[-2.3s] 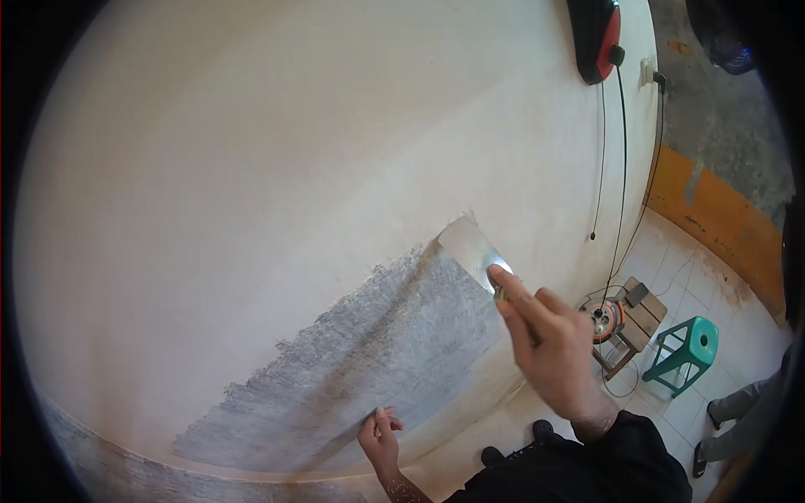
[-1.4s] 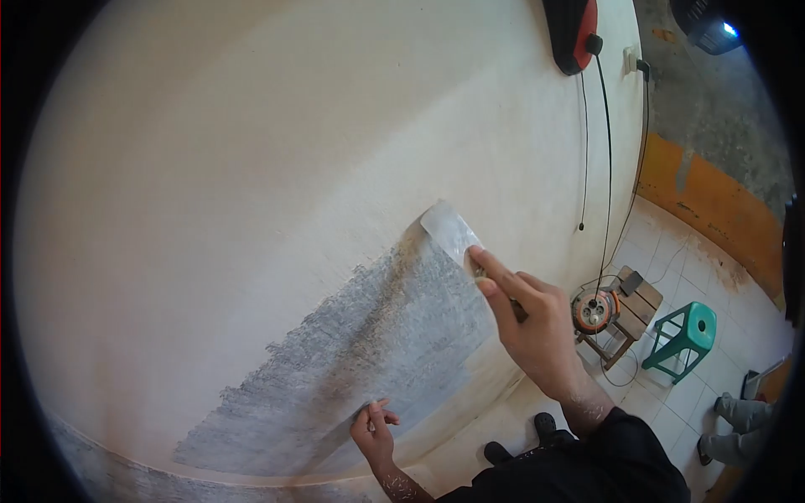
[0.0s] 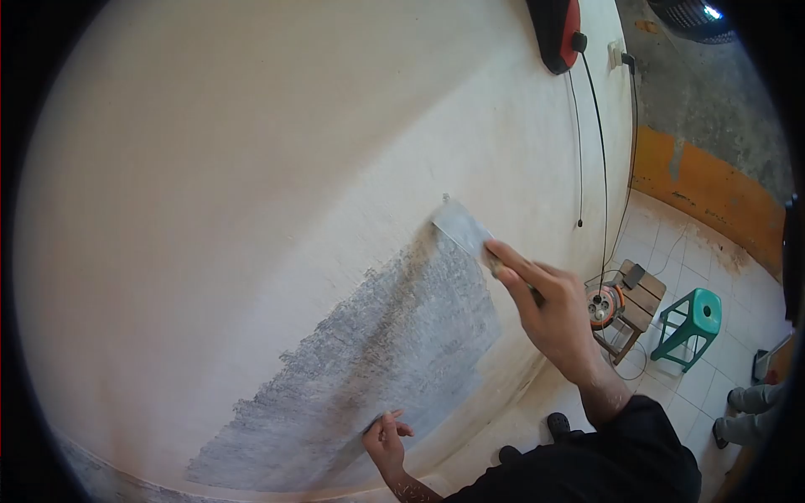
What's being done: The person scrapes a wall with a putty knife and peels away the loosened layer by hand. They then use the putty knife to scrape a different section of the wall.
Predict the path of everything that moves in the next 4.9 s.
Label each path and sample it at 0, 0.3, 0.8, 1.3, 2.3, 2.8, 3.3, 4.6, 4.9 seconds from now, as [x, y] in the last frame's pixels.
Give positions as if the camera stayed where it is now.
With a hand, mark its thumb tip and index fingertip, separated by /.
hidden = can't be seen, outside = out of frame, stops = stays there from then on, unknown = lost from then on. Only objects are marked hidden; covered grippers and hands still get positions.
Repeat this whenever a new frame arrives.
metal putty knife with yellow-green handle: [483, 249] [476, 245] [482, 253] [484, 258] [476, 245] [477, 239] [467, 220] [462, 207] [469, 217]
right hand: [497, 269]/[490, 236] [498, 274]/[488, 241] [500, 287]/[491, 251] [503, 290]/[495, 253] [499, 270]/[491, 237] [496, 266]/[487, 229] [490, 249]/[484, 211] [483, 223]/[474, 195] [490, 234]/[481, 210]

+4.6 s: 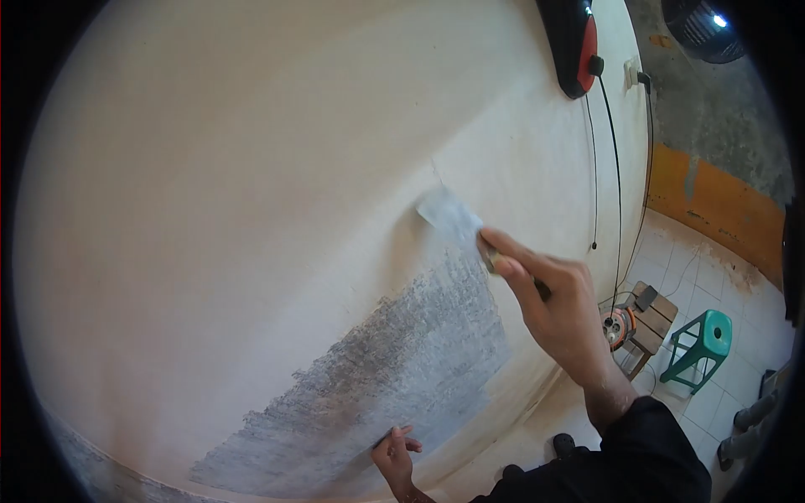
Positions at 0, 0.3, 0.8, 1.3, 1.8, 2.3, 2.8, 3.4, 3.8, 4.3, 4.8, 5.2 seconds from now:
metal putty knife with yellow-green handle: [477, 240] [483, 250] [487, 250] [478, 239] [480, 227] [477, 227] [470, 214] [498, 285] [492, 293] [492, 304] [492, 304] [505, 320]
right hand: [496, 258]/[489, 228] [503, 269]/[495, 242] [512, 268]/[501, 245] [506, 262]/[496, 239] [509, 247]/[500, 223] [509, 249]/[499, 228] [496, 233]/[489, 212] [510, 311]/[509, 276] [504, 320]/[504, 284] [506, 334]/[504, 300] [504, 334]/[501, 300] [509, 348]/[505, 303]

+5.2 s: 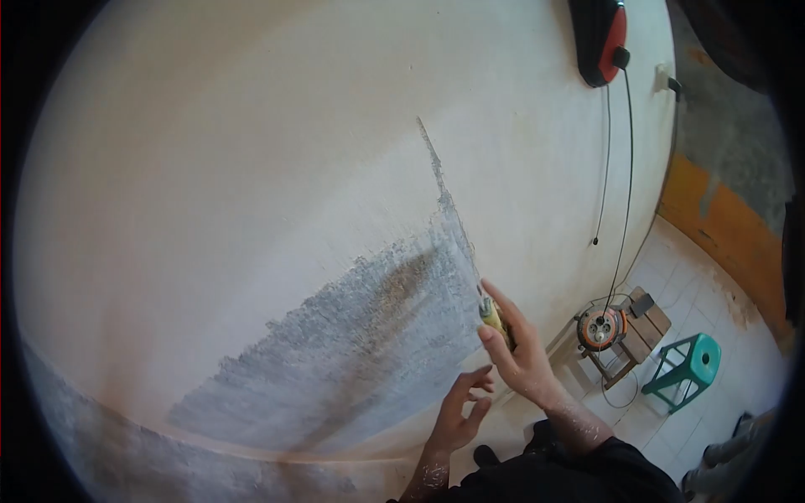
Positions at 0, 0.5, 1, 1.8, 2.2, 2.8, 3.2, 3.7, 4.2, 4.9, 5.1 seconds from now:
metal putty knife with yellow-green handle: [484, 299] [466, 283] [481, 280] [480, 293] [473, 281] [473, 275] [457, 269] [454, 280] [445, 291] [468, 283] [463, 281]
left hand: [490, 396]/[484, 368] [501, 331]/[462, 310] [503, 311]/[480, 293] [494, 322]/[475, 312] [494, 305]/[471, 293] [494, 300]/[469, 294] [481, 298]/[455, 286] [477, 310]/[450, 300] [467, 324]/[440, 315] [487, 309]/[464, 298] [481, 312]/[456, 300]
right hand: [483, 328]/[487, 282] [492, 293]/[456, 305] [576, 223]/[577, 203] [566, 211]/[571, 186] [563, 210]/[569, 185] [567, 213]/[568, 186] [561, 224]/[568, 188] [543, 242]/[561, 195] unknown

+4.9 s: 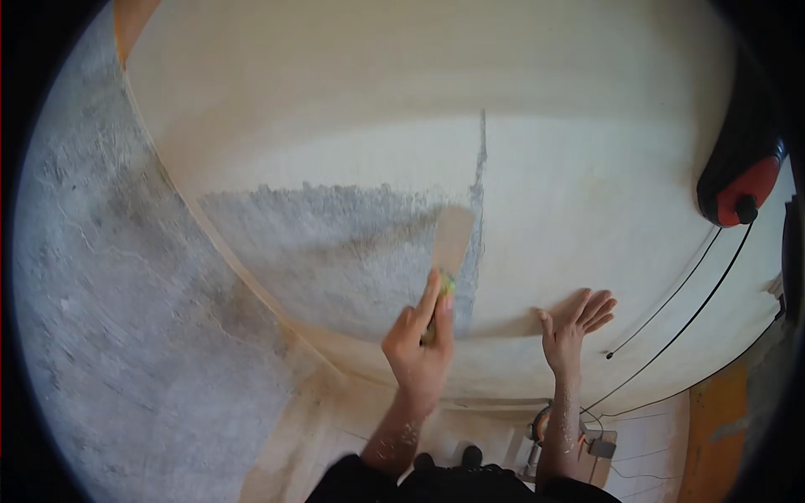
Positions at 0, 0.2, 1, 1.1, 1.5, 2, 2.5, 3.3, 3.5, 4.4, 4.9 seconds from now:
metal putty knife with yellow-green handle: [447, 267] [439, 259] [445, 248] [450, 269] [449, 249] [459, 246] [454, 267] [460, 247] [458, 215] [463, 193] [461, 256]
left hand: [444, 298]/[433, 273] [431, 292]/[421, 266] [440, 284]/[430, 257] [449, 291]/[437, 265] [448, 283]/[435, 254] [456, 284]/[442, 256] [451, 296]/[439, 269] [459, 278]/[446, 247] [457, 257]/[441, 222] [464, 246]/[449, 213] [461, 288]/[450, 256]

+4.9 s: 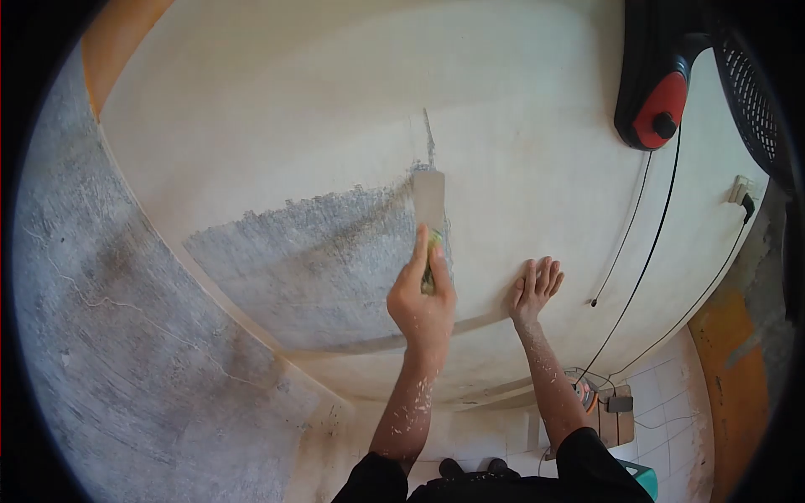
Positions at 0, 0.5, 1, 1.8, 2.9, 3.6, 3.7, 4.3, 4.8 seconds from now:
metal putty knife with yellow-green handle: [430, 225] [419, 216] [416, 209] [417, 191] [426, 167] [427, 219] [430, 222] [432, 215] [438, 219]
left hand: [436, 251]/[421, 228] [425, 240]/[412, 218] [416, 233]/[406, 212] [414, 220]/[406, 198] [425, 195]/[413, 169] [436, 247]/[422, 226] [439, 246]/[422, 226] [440, 229]/[424, 210] [440, 233]/[427, 216]

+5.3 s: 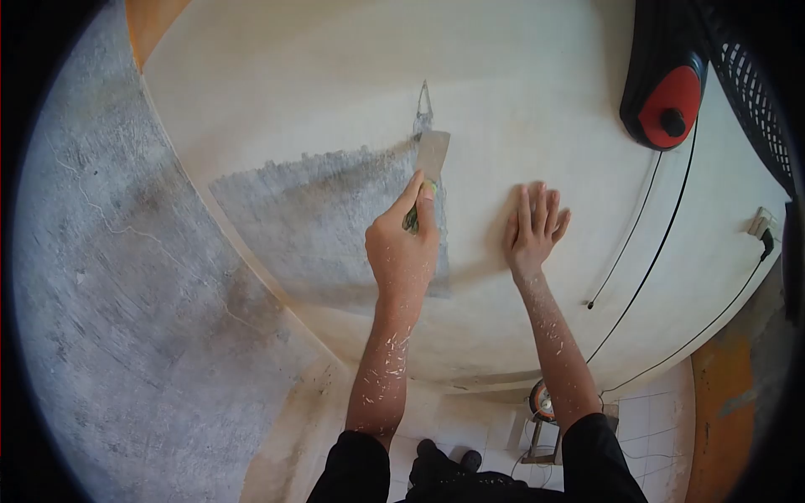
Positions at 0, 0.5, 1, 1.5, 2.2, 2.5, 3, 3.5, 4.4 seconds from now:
metal putty knife with yellow-green handle: [428, 175] [423, 159] [421, 140] [418, 141] [412, 147] [411, 139] [404, 130] [408, 129] [401, 186]
left hand: [429, 187]/[419, 171] [426, 164]/[418, 153] [424, 154]/[414, 142] [422, 155]/[411, 140] [413, 155]/[405, 140] [419, 150]/[409, 140] [413, 148]/[403, 136] [418, 148]/[408, 135] [407, 204]/[395, 189]

